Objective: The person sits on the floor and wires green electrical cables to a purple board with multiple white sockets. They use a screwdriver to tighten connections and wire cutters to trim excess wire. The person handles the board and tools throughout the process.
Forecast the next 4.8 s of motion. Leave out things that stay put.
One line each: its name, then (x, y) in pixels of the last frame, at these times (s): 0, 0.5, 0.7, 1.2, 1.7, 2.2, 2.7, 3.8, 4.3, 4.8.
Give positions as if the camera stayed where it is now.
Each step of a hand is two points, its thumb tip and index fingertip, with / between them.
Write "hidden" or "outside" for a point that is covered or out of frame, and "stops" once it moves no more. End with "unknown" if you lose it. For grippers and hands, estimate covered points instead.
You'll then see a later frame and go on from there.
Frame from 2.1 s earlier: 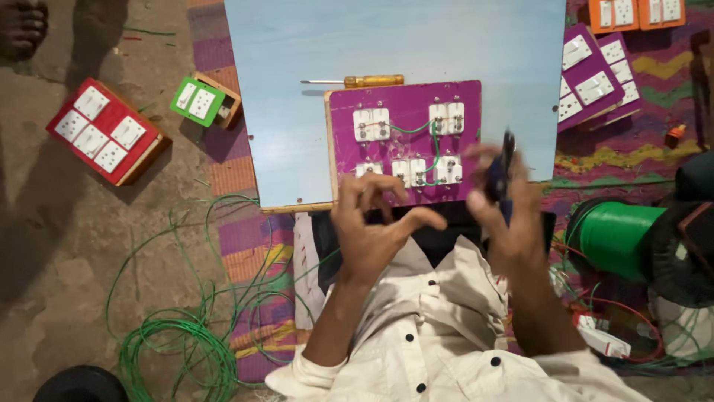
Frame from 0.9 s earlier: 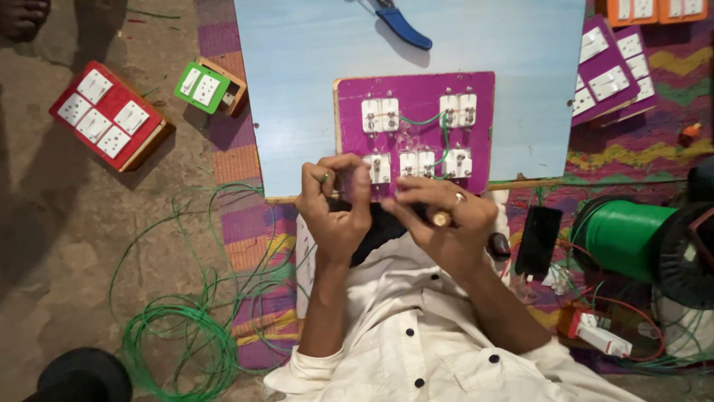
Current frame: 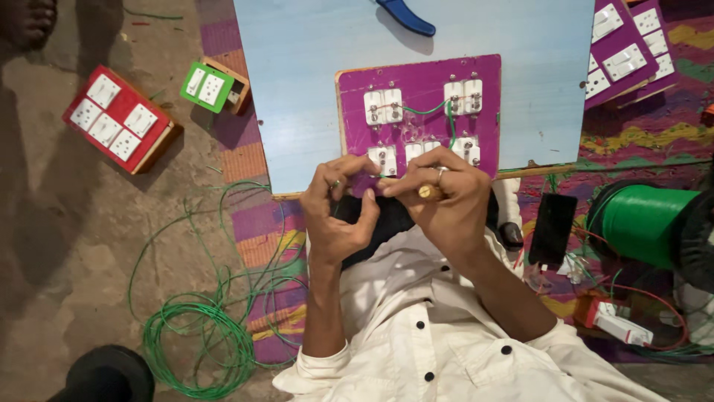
yellow-handled screwdriver: (425, 191) (441, 180) (436, 184) (404, 204) (394, 201) (573, 171) (557, 178) (549, 164) (561, 166) (557, 169)
long coiled green wire: (199, 341) (195, 346) (193, 344) (198, 346) (205, 336) (232, 315) (237, 315) (243, 309) (252, 310) (243, 317)
left hand: (367, 191)/(346, 185) (358, 176)/(348, 178) (371, 184)/(344, 185) (364, 182)/(348, 190) (365, 183)/(365, 173) (486, 190)/(461, 188) (484, 167)/(481, 158) (466, 197)/(478, 173) (477, 179)/(481, 160) (479, 177)/(488, 150)
right hand: (387, 186)/(390, 175) (425, 182)/(450, 159) (417, 188)/(424, 188) (399, 208)/(391, 195) (385, 220)/(382, 198) (589, 193)/(619, 158) (552, 204)/(558, 185) (556, 206)/(556, 205) (563, 184)/(561, 183) (555, 182)/(571, 163)

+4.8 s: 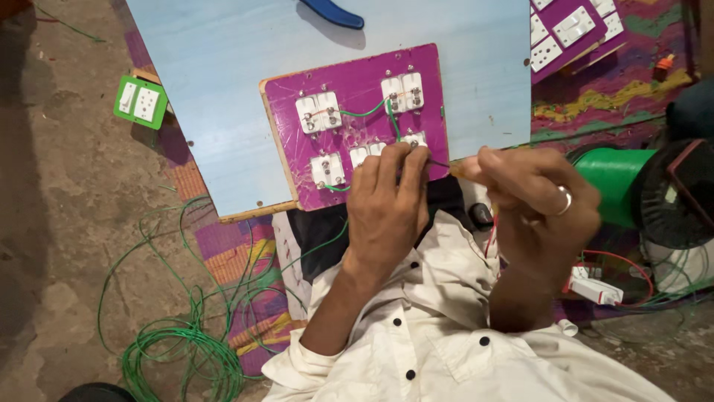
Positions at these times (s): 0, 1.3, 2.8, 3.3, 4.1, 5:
yellow-handled screwdriver: (466, 170) (283, 84) (283, 84) (283, 84) (283, 84) (308, 74)
blue-handled wire cutters: (324, 8) hidden (390, 247) (418, 239) (460, 203) outside
purple socket board with exposed terminals: (356, 127) (354, 138) (345, 140) stops
long coiled green wire: (182, 357) (142, 396) (147, 396) outside (140, 395) outside
short green wire piece: hidden hidden (372, 192) (372, 192) (407, 185) (375, 193)
left hand: (420, 172)/(422, 144) (424, 159)/(416, 156) (356, 259)/(331, 264) (334, 223)/(305, 250) (418, 204)/(381, 195) (337, 189)/(313, 185)

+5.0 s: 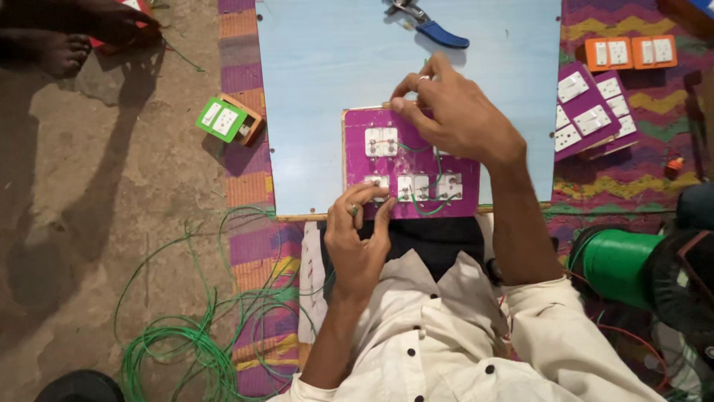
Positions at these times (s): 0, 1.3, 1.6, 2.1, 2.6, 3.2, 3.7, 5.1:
yellow-handled screwdriver: (399, 105) (431, 232) (430, 229) (427, 222) (428, 221) (428, 220) (417, 216) (387, 213)
long coiled green wire: (178, 357) (191, 347) (191, 351) (188, 350) stops
short green wire piece: (425, 212) (404, 207) (402, 207) (392, 203) (390, 202) (391, 202) (388, 199) (399, 202)
left hand: (390, 205)/(373, 196) (351, 219)/(351, 196) (355, 216)/(354, 202) (358, 219)/(359, 204) (358, 222)/(361, 206) (358, 224)/(365, 204) (358, 213)/(368, 191) (383, 206)/(373, 189)
right hand: (397, 109)/(403, 99) (395, 217)/(400, 206) (396, 215)/(401, 204) (390, 208)/(398, 194) (392, 207)/(399, 193) (393, 206)/(400, 192) (391, 203)/(394, 189) (403, 223)/(393, 210)

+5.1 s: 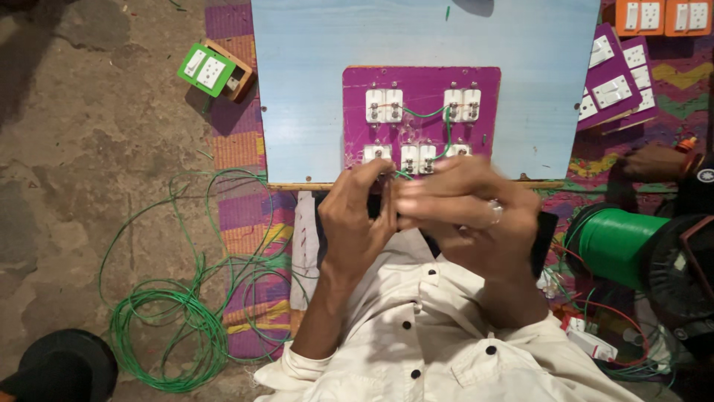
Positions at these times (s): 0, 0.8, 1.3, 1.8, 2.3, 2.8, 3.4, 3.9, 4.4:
yellow-handled screwdriver: (404, 195) (403, 186) (411, 191) (491, 147) (432, 157) (427, 161) (440, 158) (442, 159) (443, 135)
long coiled green wire: (170, 335) (163, 338) (165, 337) (156, 349) (155, 326) (171, 322) (167, 316) (168, 320) (162, 313)
left hand: (390, 179)/(380, 160) (403, 188)/(387, 149) (404, 186)/(398, 176) (399, 181)/(397, 159) (388, 180)/(382, 163) (396, 178)/(381, 156) (394, 165)/(381, 156) (378, 176)/(374, 155) (251, 309)/(248, 286)
right hand: (416, 202)/(407, 188) (397, 204)/(392, 187) (413, 184)/(403, 169) (479, 150)/(471, 132) (401, 155)/(407, 142) (408, 161)/(403, 144) (412, 147)/(410, 134) (418, 153)/(418, 140) (355, 325)/(303, 280)

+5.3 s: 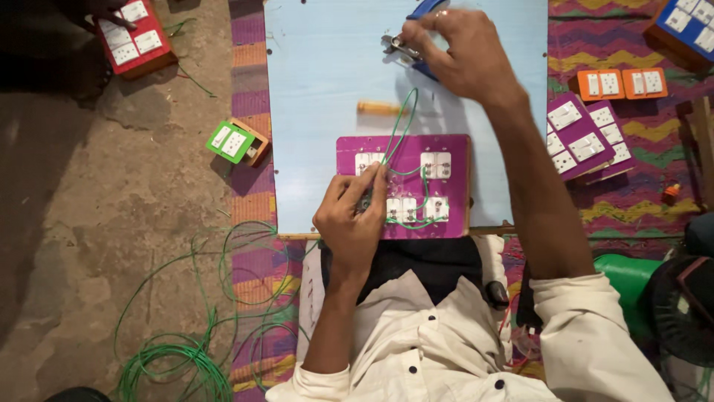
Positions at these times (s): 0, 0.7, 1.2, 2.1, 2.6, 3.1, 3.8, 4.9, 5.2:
yellow-handled screwdriver: (390, 109) (390, 109) (390, 109) (390, 109) (390, 109) (404, 145) (421, 188) (432, 173) (441, 173)
blue-handled wire cutters: (417, 40) (463, 251) (472, 283) (465, 256) (427, 109) (416, 97) stops
long coiled green wire: (175, 374) (187, 372) (196, 385) stops
looped green wire piece: hidden hidden (486, 135) (322, 200) (305, 210) (295, 200) (298, 189) (303, 186) (315, 197)
left hand: (382, 172)/(373, 162) (435, 225)/(431, 213) (433, 257)/(445, 243) (425, 258)/(415, 253) (378, 196)/(380, 191) (367, 202)/(370, 168) (369, 190)/(371, 179) (375, 186)/(381, 160) (406, 187)/(393, 154)
right hand: (406, 47)/(410, 31) (462, 271)/(453, 242) (448, 291)/(446, 263) (438, 251)/(453, 232) (401, 140)/(419, 96) (396, 146)/(400, 136) (399, 188)/(397, 171) (404, 181)/(413, 150) (452, 151)/(465, 126)

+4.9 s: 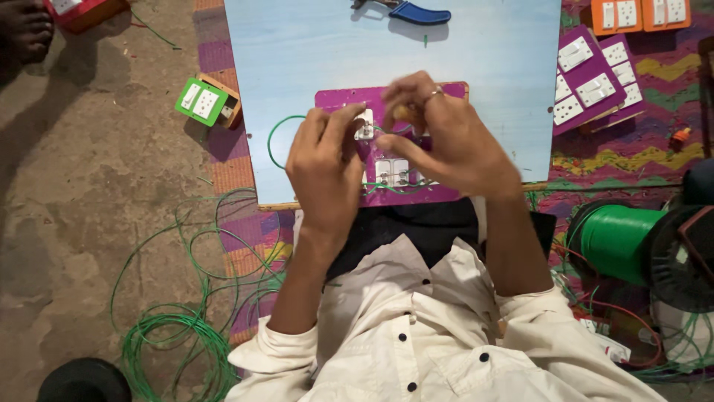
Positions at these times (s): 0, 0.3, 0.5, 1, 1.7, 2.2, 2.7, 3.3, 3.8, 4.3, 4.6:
yellow-handled screwdriver: (404, 114) (413, 102) (395, 111) (388, 116) (395, 119) (396, 119) (385, 123) (424, 117) (418, 70) (422, 78) (422, 78)
purple socket board with exposed terminals: (392, 146) (392, 146) (392, 146) (392, 146) (392, 146) (392, 146) (392, 146) (392, 146) (392, 146) (392, 146) (412, 159)
looped green wire piece: (270, 140) (284, 152) (284, 152) (289, 147) (288, 143) (291, 146) (280, 149) (287, 142) (291, 137) (369, 179) (454, 155)
left hand: (354, 137)/(359, 106) (389, 138)/(373, 98) (383, 127)/(365, 92) (381, 130)/(370, 91) (380, 130)/(374, 112) (385, 131)/(376, 113) (399, 119)/(372, 102) (377, 115)/(417, 102) (314, 163)/(312, 118) (369, 189)/(337, 147) (332, 194)/(293, 157)
right hand: (385, 130)/(396, 92) (438, 90)/(454, 56) (413, 98)/(413, 77) (401, 103)/(393, 104) (405, 106)/(393, 97) (386, 125)/(382, 98) (401, 106)/(364, 86) (409, 129)/(432, 102) (406, 71)/(418, 41) (339, 233)/(330, 175) (406, 188)/(395, 188)

